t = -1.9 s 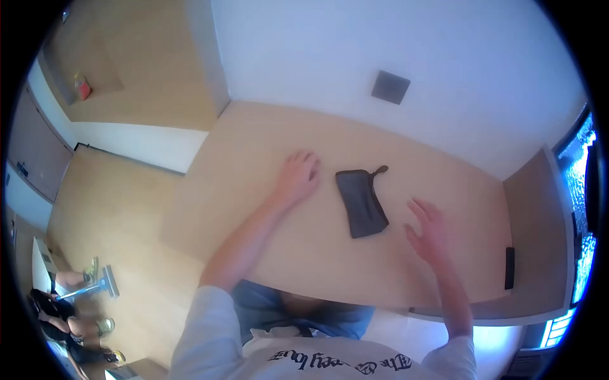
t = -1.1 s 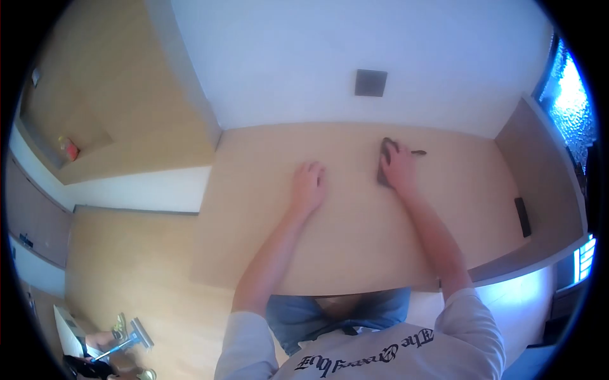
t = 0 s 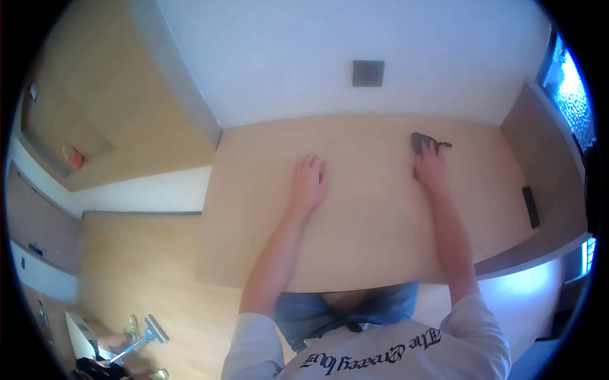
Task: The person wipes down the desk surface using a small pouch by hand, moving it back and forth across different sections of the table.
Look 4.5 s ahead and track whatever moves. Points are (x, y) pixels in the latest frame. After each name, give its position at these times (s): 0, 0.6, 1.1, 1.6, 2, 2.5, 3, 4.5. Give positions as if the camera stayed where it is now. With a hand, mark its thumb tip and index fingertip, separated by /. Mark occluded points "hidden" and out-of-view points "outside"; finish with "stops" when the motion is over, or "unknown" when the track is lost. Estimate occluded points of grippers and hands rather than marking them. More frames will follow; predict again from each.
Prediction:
dark gray pouch-like cloth with loop: (424, 155) (391, 154) (370, 169) (390, 155) (389, 155) (362, 165) (373, 163) (314, 231)
left hand: (321, 174)/(321, 164) (308, 173)/(310, 165) (306, 172)/(307, 164) (301, 170)/(299, 158) (303, 173)/(298, 156) (303, 172)/(298, 154) (302, 168)/(298, 153) (303, 173)/(299, 158)
right hand: (414, 157)/(419, 142) (381, 168)/(385, 149) (366, 186)/(361, 166) (387, 165)/(386, 152) (386, 171)/(383, 154) (367, 177)/(360, 164) (378, 177)/(372, 164) (331, 243)/(316, 232)

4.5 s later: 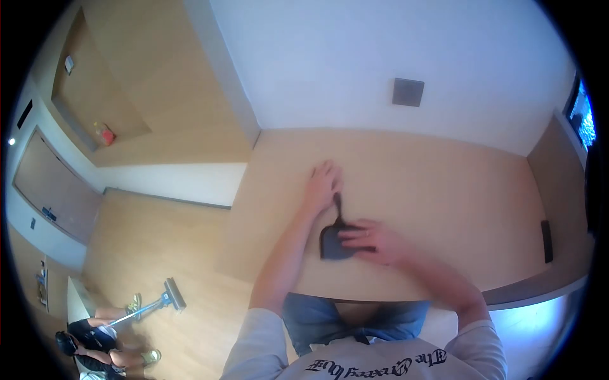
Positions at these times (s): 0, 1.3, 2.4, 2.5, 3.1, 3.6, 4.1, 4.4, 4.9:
dark gray pouch-like cloth with loop: (346, 242) (425, 164) (417, 167) (447, 161) (425, 169) (405, 173) (411, 181) (405, 187) (449, 165)
left hand: (340, 184)/(338, 170) (349, 172)/(349, 159) (349, 173)/(348, 160) (348, 174)/(348, 161) (342, 173)/(341, 161) (352, 173)/(352, 159) (364, 168)/(362, 154) (365, 164)/(364, 150) (348, 167)/(347, 155)
right hand: (360, 255)/(348, 243) (424, 174)/(427, 162) (419, 180)/(418, 168) (444, 167)/(447, 157) (420, 181)/(421, 169) (411, 190)/(408, 175) (413, 195)/(415, 182) (404, 198)/(404, 188) (442, 165)/(446, 157)

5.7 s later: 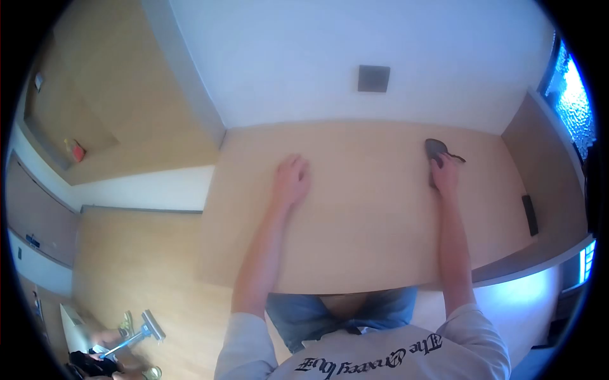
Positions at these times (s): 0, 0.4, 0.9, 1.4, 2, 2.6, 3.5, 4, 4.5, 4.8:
dark gray pouch-like cloth with loop: (439, 161) (313, 217) (432, 153) (312, 215) (351, 178) (348, 181) (347, 184) (345, 181) (349, 188) (349, 192)
left hand: (306, 173)/(304, 161) (304, 173)/(304, 160) (306, 171)/(305, 158) (302, 170)/(302, 157) (338, 177)/(330, 155) (334, 185)/(330, 170) (326, 172)/(316, 154) (322, 168)/(317, 149) (353, 170)/(346, 146) (375, 197)/(371, 172)
right hand: (430, 160)/(434, 154) (328, 224)/(318, 214) (425, 154)/(429, 146) (323, 226)/(311, 211) (361, 179)/(366, 171) (365, 175)/(363, 164) (368, 175)/(368, 157) (370, 171)/(369, 159) (399, 150)/(391, 142) (437, 157)/(413, 147)

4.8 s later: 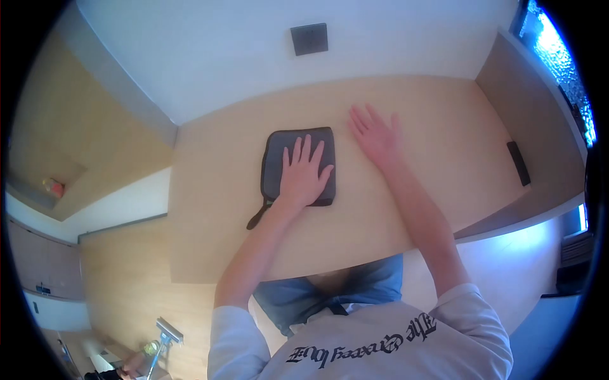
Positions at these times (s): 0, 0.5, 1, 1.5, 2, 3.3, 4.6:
dark gray pouch-like cloth with loop: (299, 167) (287, 173) (257, 162) (258, 166) (269, 161) (261, 221) (252, 189)
left hand: (329, 167)/(320, 141) (316, 172)/(307, 147) (282, 155)/(266, 135) (283, 154)/(266, 134) (298, 158)/(282, 133) (289, 215)/(262, 189) (274, 183)/(256, 161)
right hand: (396, 112)/(366, 105) (360, 112)/(335, 109) (334, 129)/(322, 122) (347, 123)/(349, 143) (356, 119)/(363, 143) (353, 133)/(363, 120) (345, 136)/(354, 122)

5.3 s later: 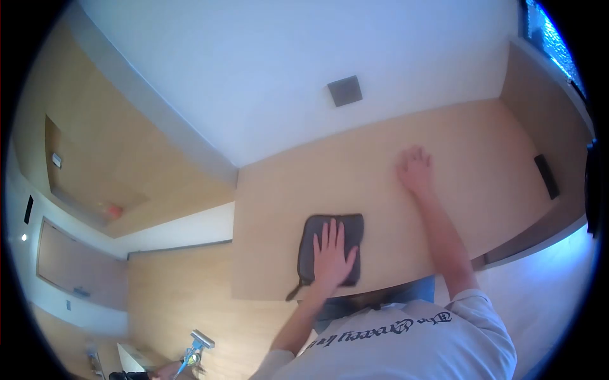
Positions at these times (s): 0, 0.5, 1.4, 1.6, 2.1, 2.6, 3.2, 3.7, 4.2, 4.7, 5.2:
dark gray pouch-like cloth with loop: (330, 250) (332, 246) (327, 208) (332, 206) (332, 206) (333, 208) (335, 207) (334, 208) (334, 208) (334, 209) (335, 203)
left hand: (353, 246)/(338, 222) (358, 246)/(343, 218) (350, 200)/(333, 182) (355, 200)/(337, 180) stops
right hand: (400, 167)/(407, 151) (404, 167)/(411, 152) outside outside outside outside outside outside outside (425, 150)/(426, 141) (447, 204)/(459, 188)

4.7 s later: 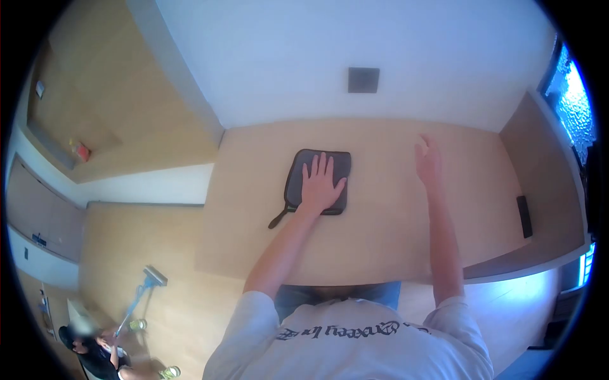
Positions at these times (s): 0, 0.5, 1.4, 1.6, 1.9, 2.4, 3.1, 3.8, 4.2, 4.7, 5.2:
dark gray pouch-like cloth with loop: (318, 181) (321, 175) (307, 275) (314, 215) (327, 168) (315, 265) (323, 217) (331, 211) (312, 288) (310, 213) (308, 176)
left hand: (343, 180)/(329, 157) (347, 172)/(328, 150) (333, 284)/(328, 250) (341, 218)/(331, 188) (352, 167)/(335, 146) (342, 272)/(336, 241) (351, 222)/(343, 192) (357, 213)/(345, 186) (340, 293)/(333, 261) (337, 217)/(328, 187) (334, 177)/(321, 153)
right hand: (419, 147)/(421, 139) (428, 201)/(442, 190) (415, 192)/(427, 180) (417, 190)/(430, 179) (417, 192)/(429, 180) (414, 191)/(425, 181) (416, 192)/(428, 180) (415, 191)/(428, 180) (417, 189)/(429, 178) (415, 192)/(426, 182) (417, 195)/(429, 184)

